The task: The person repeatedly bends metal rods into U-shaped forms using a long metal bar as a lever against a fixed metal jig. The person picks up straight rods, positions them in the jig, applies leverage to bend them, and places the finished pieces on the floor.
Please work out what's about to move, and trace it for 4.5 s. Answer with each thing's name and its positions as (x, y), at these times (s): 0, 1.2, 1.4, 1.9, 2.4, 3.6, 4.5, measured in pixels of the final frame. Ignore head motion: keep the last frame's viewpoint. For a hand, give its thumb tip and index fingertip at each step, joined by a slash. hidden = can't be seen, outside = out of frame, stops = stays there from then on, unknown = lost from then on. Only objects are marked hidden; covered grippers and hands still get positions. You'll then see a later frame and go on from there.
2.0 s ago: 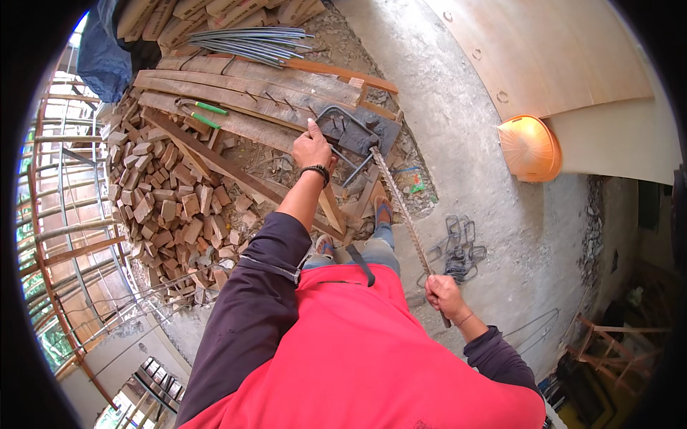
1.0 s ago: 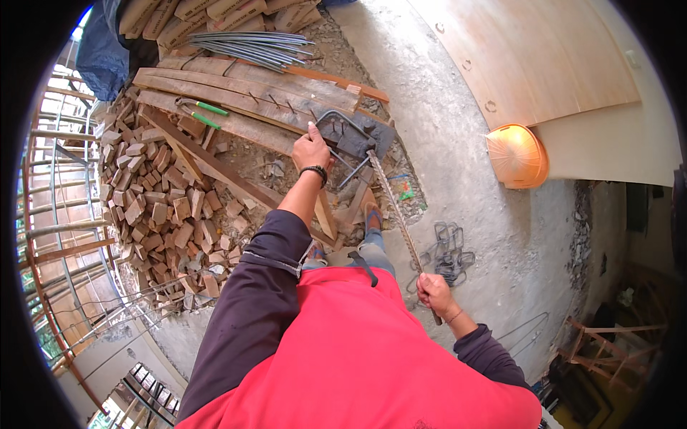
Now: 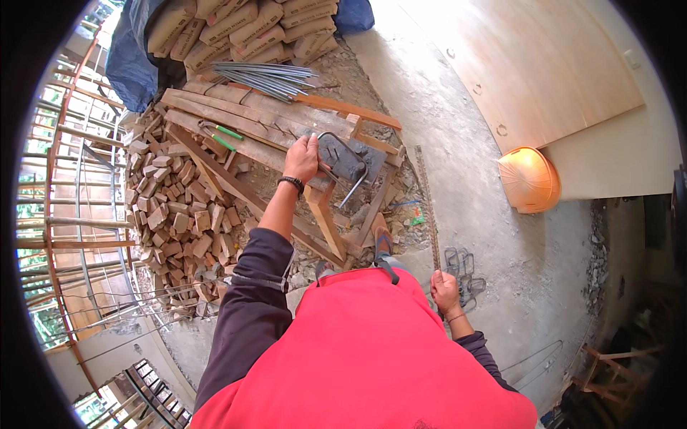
long ribbed steel lever bar: (430, 214) (431, 193) (433, 193) (430, 195) (436, 176) (438, 145) (435, 222)
bent steel rod: (342, 164) (351, 178) (351, 177) (349, 174) (345, 177) (345, 175) (350, 169)
left hand: (314, 135)/(317, 148) (358, 201)/(310, 183) (351, 203)/(318, 181) (346, 205)/(317, 178) (346, 205)/(319, 180) (348, 202)/(319, 175) (348, 199)/(321, 170)
right hand: (436, 270)/(433, 288) (456, 241)/(461, 256) (457, 238)/(463, 253) (472, 229)/(484, 236) (481, 177)/(494, 181) (465, 135)/(483, 133) (455, 244)/(471, 258)

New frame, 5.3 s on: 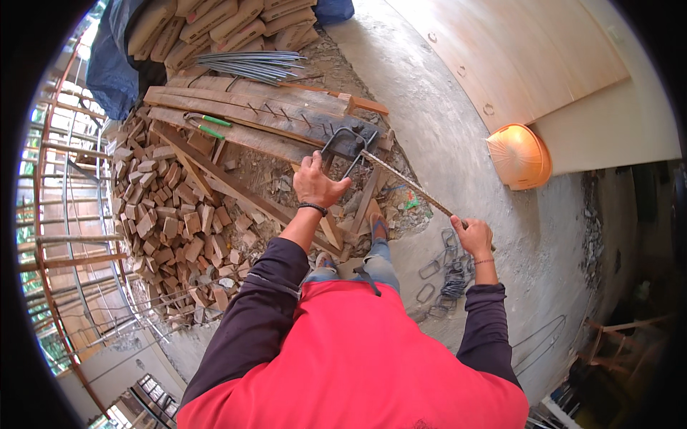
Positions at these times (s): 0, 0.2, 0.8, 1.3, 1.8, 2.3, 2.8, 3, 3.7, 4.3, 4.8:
long ribbed steel lever bar: (425, 195) (430, 192) (426, 199) (396, 221) (402, 204) (420, 79) (391, 77) (388, 82) (429, 135) (425, 163) (425, 143)
bent steel rod: (347, 149) (346, 148) (344, 146) (343, 145) (345, 145) (385, 170) (370, 156) (362, 150) (336, 141) (334, 147) (334, 149)
left hand: (345, 179)/(316, 152) (345, 178)/(316, 150) (343, 176)/(314, 149) (344, 174)/(316, 147) (344, 175)/(314, 147) (354, 181)/(377, 197) (363, 185)/(335, 144) (339, 174)/(329, 132) (305, 149)/(322, 114) (304, 144)/(305, 154) (300, 143)/(304, 155)
right hand: (451, 217)/(465, 231) (454, 210)/(469, 224) (445, 220)/(457, 236) (411, 261)/(420, 275) (424, 249)/(429, 262) (412, 171)/(411, 170) (392, 146)/(389, 158) (390, 149)/(385, 160) (435, 190)/(434, 199) (468, 183)/(478, 188) (468, 134)/(479, 131)

